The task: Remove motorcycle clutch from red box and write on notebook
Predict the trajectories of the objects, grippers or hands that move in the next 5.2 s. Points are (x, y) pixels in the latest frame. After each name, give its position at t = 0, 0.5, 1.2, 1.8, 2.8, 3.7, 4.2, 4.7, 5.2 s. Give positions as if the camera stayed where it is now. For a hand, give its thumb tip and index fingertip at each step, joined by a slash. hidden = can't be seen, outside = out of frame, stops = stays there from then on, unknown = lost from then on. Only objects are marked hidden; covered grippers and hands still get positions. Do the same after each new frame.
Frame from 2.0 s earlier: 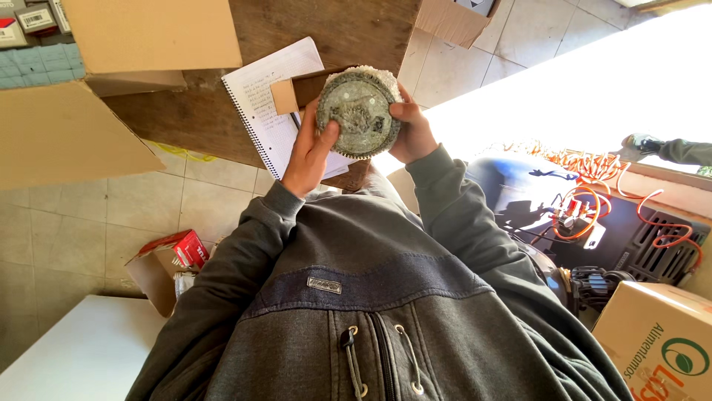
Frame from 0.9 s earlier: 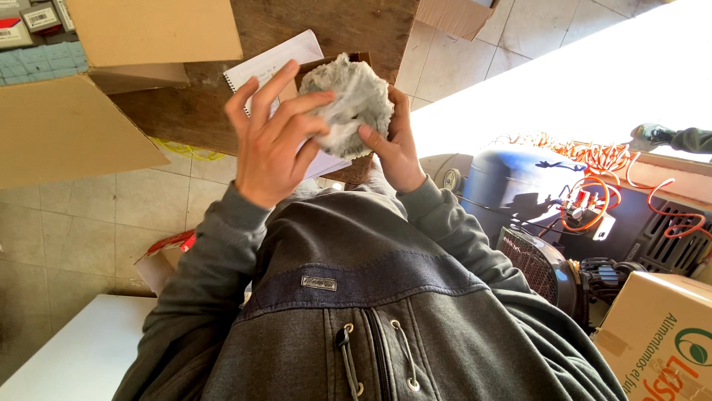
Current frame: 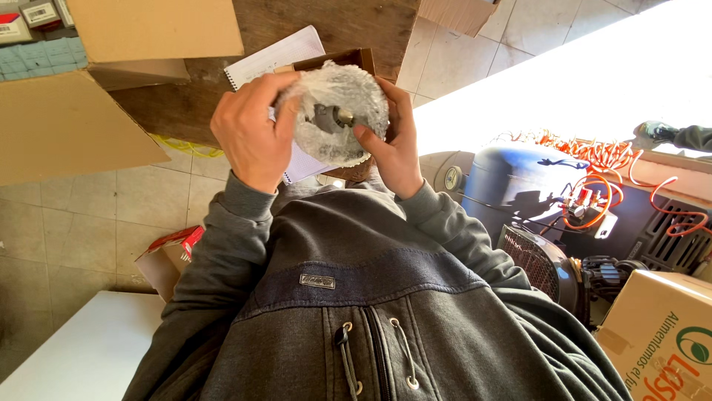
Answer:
bubble-wrapped motorcycle clutch: (339, 115) (333, 103) (318, 134) (343, 135) (342, 137) (385, 57) (380, 56) (382, 72) (367, 62)
red and grey Catimoto box: (343, 60) (343, 60) (343, 60) (343, 60) (343, 60) (324, 64) (327, 58) (318, 63) (318, 68)
left hand: (295, 85)/(296, 79) (302, 127)/(307, 101) (265, 102)/(349, 70) (280, 158)/(308, 97) (323, 155)/(326, 119) (284, 68)/(274, 92) (276, 73)/(292, 86) (281, 89)/(305, 87) (298, 106)/(294, 97)
right hand: (356, 127)/(376, 83) (340, 142)/(383, 94) (324, 201)/(343, 144) (356, 196)/(379, 111) (354, 177)/(371, 122) (401, 53)/(395, 66) (388, 58)/(384, 68) (378, 76)/(381, 85) (374, 71)/(381, 77)

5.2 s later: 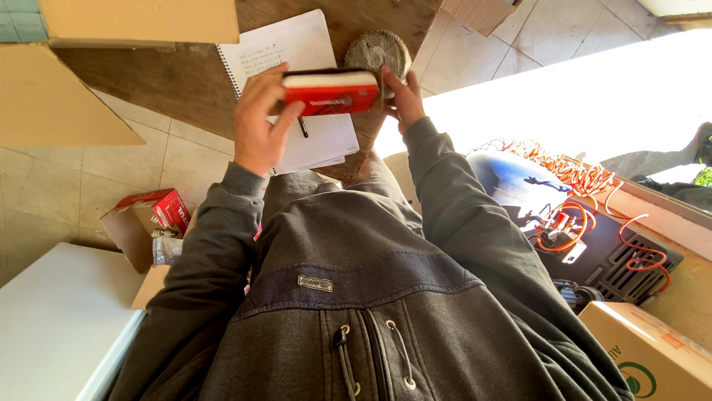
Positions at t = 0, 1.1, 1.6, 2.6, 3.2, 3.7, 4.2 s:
bubble-wrapped motorcycle clutch: (378, 56) (341, 107) (365, 98) (346, 103) (351, 88) stops
red and grey Catimoto box: (330, 92) (319, 100) (323, 94) (335, 93) (348, 91) stops
left hand: (298, 102)/(295, 92) (322, 126)/(311, 111) (326, 128)/(316, 95) (328, 130)/(328, 82) (324, 125)/(327, 74) (310, 130)/(296, 90) (316, 139)/(339, 101)
right hand: (384, 69)/(390, 74) (382, 123)/(375, 106) (395, 120)/(389, 96) (365, 121)/(356, 92) (330, 156)/(324, 106) (353, 139)/(385, 94) (351, 152)/(341, 113)

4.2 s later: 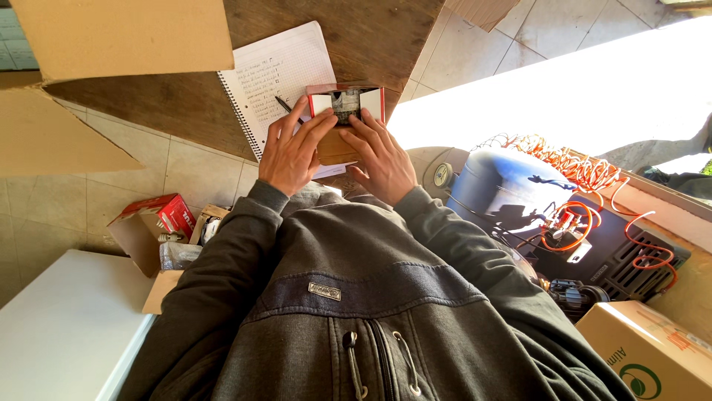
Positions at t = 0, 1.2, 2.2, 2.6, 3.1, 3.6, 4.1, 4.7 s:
red and grey Catimoto box: (346, 111) (345, 112) (347, 103) (346, 98) (368, 42) stops
black pen: (285, 106) (285, 106) (285, 106) (285, 106) (292, 122) (313, 156) (294, 138) (294, 135)
left hand: (314, 155)/(335, 119) (330, 136)/(329, 93) (337, 136)/(342, 90) (350, 169)/(364, 155) (293, 135)/(302, 125) (318, 155)/(317, 146) (291, 167)/(288, 149) (292, 169)/(290, 158)
right hand: (349, 167)/(338, 131) (352, 124)/(342, 114) (343, 138)/(341, 100) (362, 120)/(364, 81) (387, 37)/(388, 40) (305, 157)/(301, 133) (293, 133)/(298, 130) (292, 129)/(297, 130)

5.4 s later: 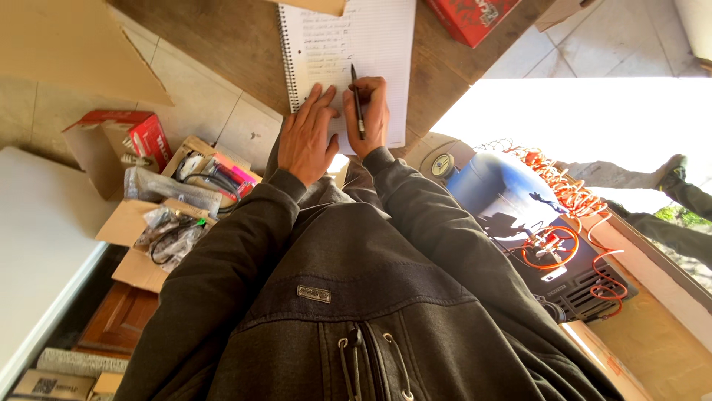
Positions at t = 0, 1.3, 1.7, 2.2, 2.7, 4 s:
red and grey Catimoto box: (473, 16) (468, 30) (427, 159) (296, 271) (43, 390) hidden
black pen: (357, 101) (339, 57) (339, 57) (339, 57) (339, 57) hidden
left hand: (335, 136)/(335, 117) (380, 111)/(374, 87) (395, 165)/(372, 118) (287, 291)/(236, 270) (49, 399)/outside unknown
right hand: (348, 94)/(355, 84) (462, 75)/outside (441, 213)/(410, 167) (326, 294)/(330, 249) (94, 376)/(11, 399) unknown

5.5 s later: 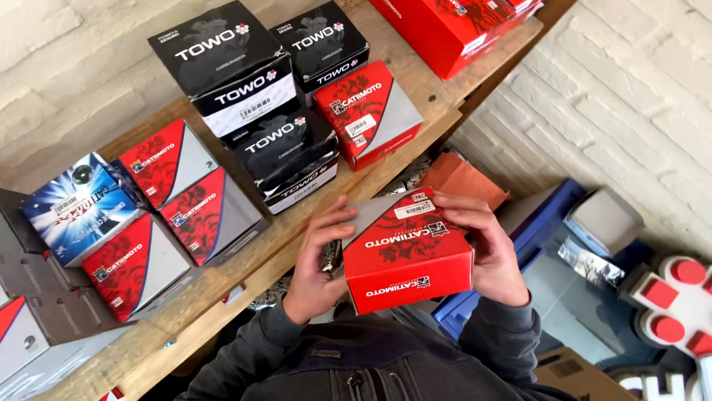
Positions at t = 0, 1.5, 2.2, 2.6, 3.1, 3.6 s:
red and grey Catimoto box: (405, 251) (374, 101) (367, 93) (379, 103) stops
left hand: (372, 267)/(353, 228) (403, 195)/(344, 149) (406, 203)/(395, 146) (375, 275)/(388, 262) outside outside
right hand: (435, 251)/(448, 213) (396, 157)/(411, 101) (380, 146)/(390, 111) (379, 216)/(372, 209) outside outside

